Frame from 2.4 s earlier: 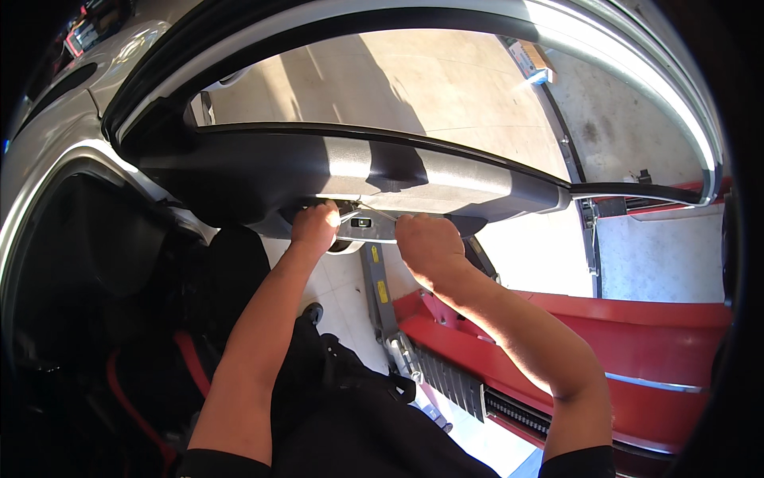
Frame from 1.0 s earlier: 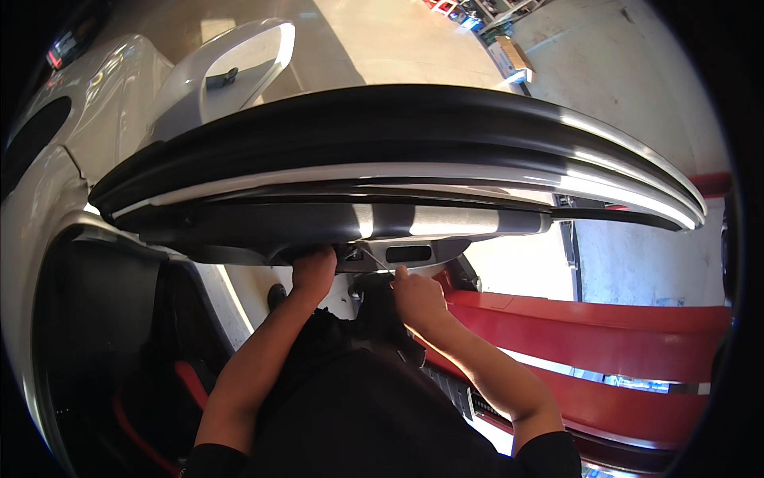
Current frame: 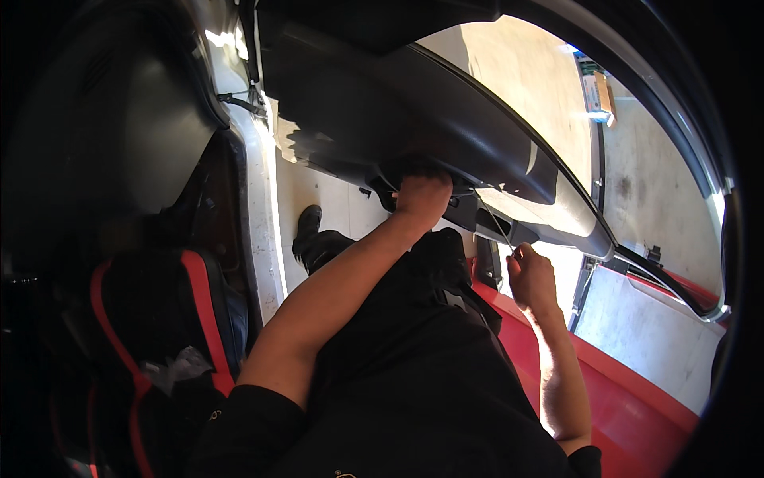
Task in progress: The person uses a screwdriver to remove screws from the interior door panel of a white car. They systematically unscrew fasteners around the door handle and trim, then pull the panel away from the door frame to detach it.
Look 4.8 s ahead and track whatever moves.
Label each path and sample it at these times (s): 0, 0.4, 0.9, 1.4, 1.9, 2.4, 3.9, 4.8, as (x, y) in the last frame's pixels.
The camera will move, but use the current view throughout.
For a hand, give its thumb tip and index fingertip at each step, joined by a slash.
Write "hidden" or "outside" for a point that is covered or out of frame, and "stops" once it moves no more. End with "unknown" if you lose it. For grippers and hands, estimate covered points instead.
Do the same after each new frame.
long thin screwdriver: (505, 237) (499, 232) (490, 236) (502, 231) (498, 224) (502, 225) (507, 222) (528, 222)
black interior door handle: (456, 189) (455, 185) (456, 187) (459, 189) (457, 193) (461, 192) (461, 188) (470, 182)
left hand: (436, 189)/(435, 185) (447, 205)/(445, 174) (451, 209)/(444, 171) (448, 208)/(452, 174) (450, 213)/(454, 182) (457, 213)/(460, 181) (450, 203)/(456, 181) (448, 202)/(452, 196)
right hand: (510, 259)/(516, 259) (500, 251)/(500, 247) (493, 254)/(493, 249) (509, 254)/(510, 247) (503, 239)/(503, 244) (503, 242)/(504, 242) (512, 240)/(513, 245) (532, 239)/(535, 247)

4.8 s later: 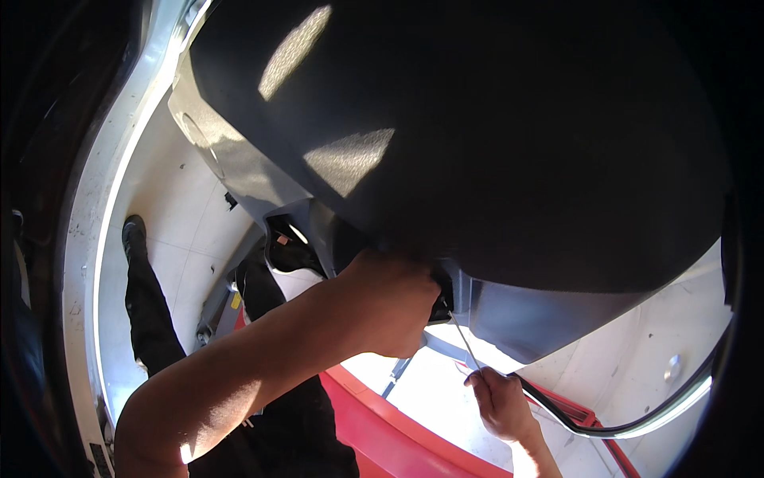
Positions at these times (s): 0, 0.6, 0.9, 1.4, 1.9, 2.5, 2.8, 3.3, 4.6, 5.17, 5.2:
long thin screwdriver: (473, 357) (477, 366) (470, 375) (468, 368) (465, 371) (479, 360) (480, 361) (485, 359) (412, 331) (442, 319) (444, 319)
black interior door handle: (441, 299) (436, 308) (438, 315) (443, 312) (443, 312) (443, 315) (446, 313) hidden (395, 273) (384, 278) (385, 277)
left hand: (396, 313)/(400, 304) (393, 314)/(405, 302) (393, 321)/(409, 308) (396, 321)/(406, 310) (394, 322)/(411, 305) (403, 319)/(419, 304) (409, 310)/(423, 301) (414, 318)/(413, 317) (407, 290)/(392, 251) (376, 294)/(382, 258) (375, 294)/(383, 259)
right hand: (476, 380)/(471, 387) (476, 389)/(474, 394) (466, 395)/(463, 402) (466, 384)/(460, 402) (459, 385)/(457, 404) (482, 380)/(495, 385) (481, 378)/(494, 381) (482, 376)/(498, 382) (409, 355)/(397, 356) (447, 357)/(433, 339) (452, 358)/(437, 338)

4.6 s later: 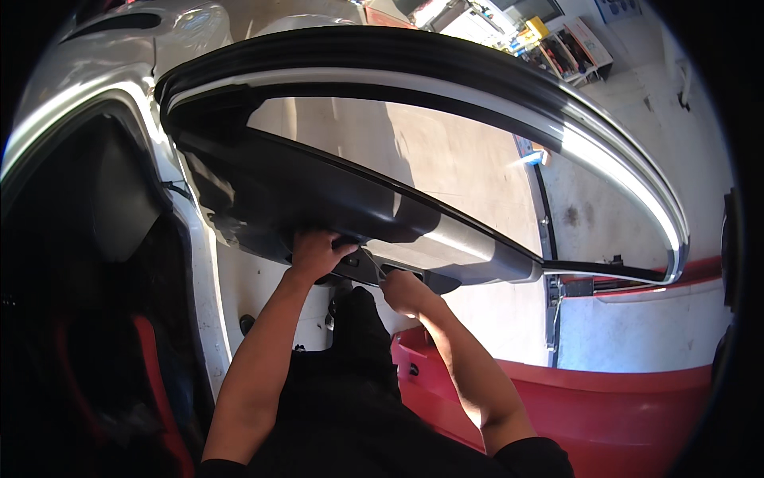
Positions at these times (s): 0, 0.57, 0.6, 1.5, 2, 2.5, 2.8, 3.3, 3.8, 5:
long thin screwdriver: (381, 270) (367, 249) (364, 248) (373, 255) (379, 254) (382, 258) (381, 262) (386, 266) (408, 265) (401, 282)
left hand: (353, 248)/(340, 234) (340, 260)/(330, 241) (339, 260)/(330, 241) (344, 239)/(334, 235) (343, 255)/(333, 242) (350, 261)/(343, 248) (333, 266)/(334, 244) (326, 259)/(333, 243) (341, 261)/(338, 242) (341, 263)/(343, 249)
right hand: (386, 285)/(387, 292) (390, 270)/(382, 265) (390, 269)/(381, 263) (384, 278)/(384, 277) (393, 279)/(389, 278) (397, 276)/(401, 280) (391, 279)/(400, 284) (398, 286)/(399, 288) (424, 283)/(427, 284) (403, 295)/(410, 302)

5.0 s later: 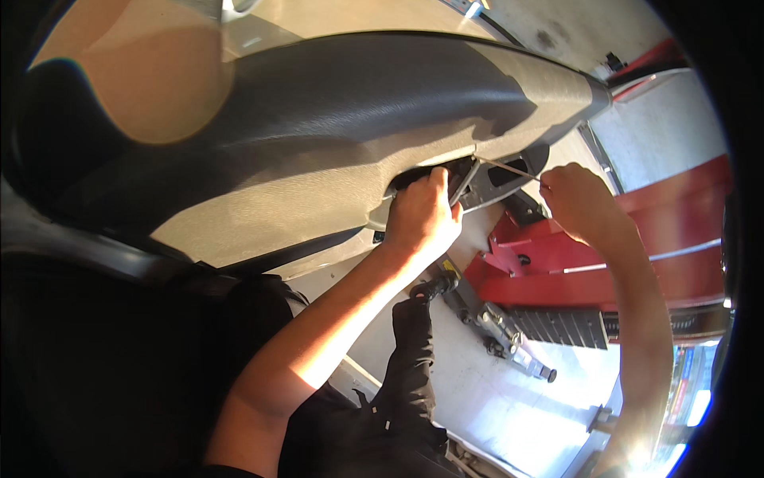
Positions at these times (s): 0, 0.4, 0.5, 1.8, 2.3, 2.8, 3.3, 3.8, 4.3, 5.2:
long thin screwdriver: (530, 177) (522, 177) (520, 178) (529, 162) (530, 156) (538, 157) (532, 143) (542, 139) (538, 177) (508, 225)
left hand: (451, 202)/(440, 184) (442, 195)/(435, 183) (436, 192)/(434, 187) (461, 186)/(438, 174) (459, 185)/(447, 168) (476, 194)/(459, 171) (470, 189)/(446, 165) (479, 196)/(460, 170) (469, 196)/(450, 170) (472, 201)/(458, 181)
right hand: (546, 191)/(554, 194) (543, 197)/(548, 201) (544, 198)/(547, 200) (556, 176)/(566, 177) (560, 166)/(563, 161) (573, 154)/(567, 154) (561, 134)/(563, 134) (576, 133)/(573, 131) (550, 190)/(557, 186) (478, 205)/(471, 205)

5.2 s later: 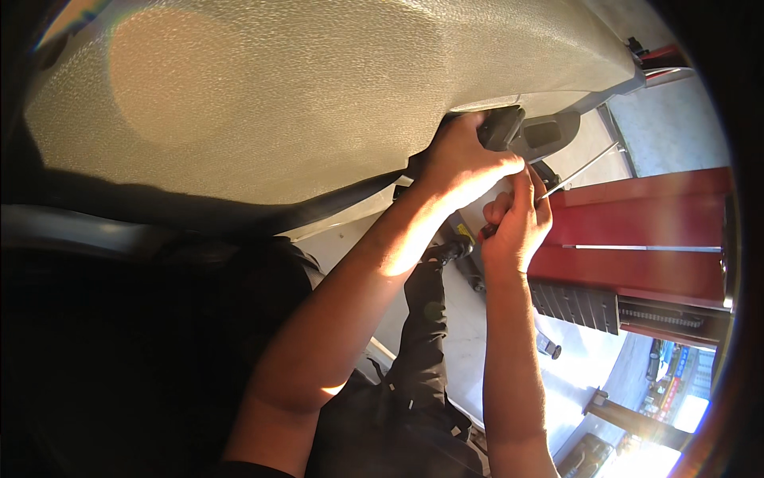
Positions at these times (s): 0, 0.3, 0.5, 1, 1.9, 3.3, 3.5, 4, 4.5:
long thin screwdriver: (553, 190) (553, 182) (542, 155) (514, 181) (548, 130) (545, 150) (540, 157) (534, 167) (561, 174)
black interior door handle: (501, 128) (502, 128) (501, 128) (502, 124) (510, 125) (495, 127) (492, 128) (486, 134) (481, 142)
left hand: (517, 159)/(498, 135) (513, 157)/(497, 132) (508, 156)/(490, 131) (511, 156)/(500, 139) (514, 153)/(505, 137) (503, 149)/(498, 120) (503, 148)/(500, 122) (497, 159)/(478, 110) (500, 171)/(459, 119)
right hand: (521, 164)/(512, 164) (527, 159)/(513, 157) (519, 139)/(506, 145) (515, 115)/(504, 124) (524, 121)/(512, 128) (515, 128)/(504, 129) (510, 126)/(502, 131) (502, 163)/(502, 165) (582, 199)/(583, 185)

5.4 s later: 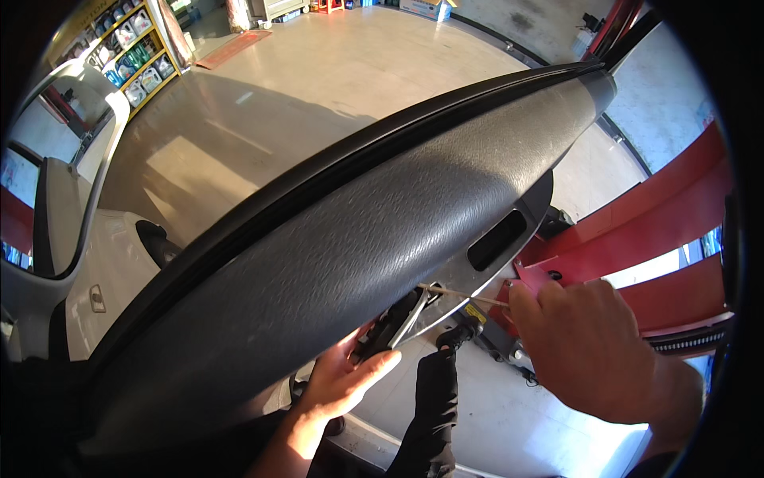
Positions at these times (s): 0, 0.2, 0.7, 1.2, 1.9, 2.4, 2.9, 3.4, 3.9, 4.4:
long thin screwdriver: (492, 302) (498, 298) (474, 297) (443, 293) (440, 288) (443, 290) (463, 297) (495, 299) (492, 309) (514, 290)
black interior door handle: (394, 324) (416, 315) (412, 309) (423, 309) (415, 306) (424, 307) (414, 307) (416, 306) (392, 318) (392, 323)
left hand: (399, 358)/(384, 301) (424, 347)/(415, 288) (420, 342)/(413, 280) (428, 327)/(417, 276) (421, 325)/(411, 278) (425, 324)/(414, 276) (420, 321)/(408, 274) (429, 338)/(425, 284) (402, 351)/(385, 293) (405, 351)/(387, 300)
right hand: (533, 328)/(534, 316) (548, 353)/(557, 349) (524, 360)/(521, 345) (502, 331)/(496, 309) (498, 313)/(494, 295) (501, 310)/(506, 299) (514, 337)/(522, 335) (544, 356)/(539, 341) (526, 364)/(534, 360) (560, 299)/(580, 311)

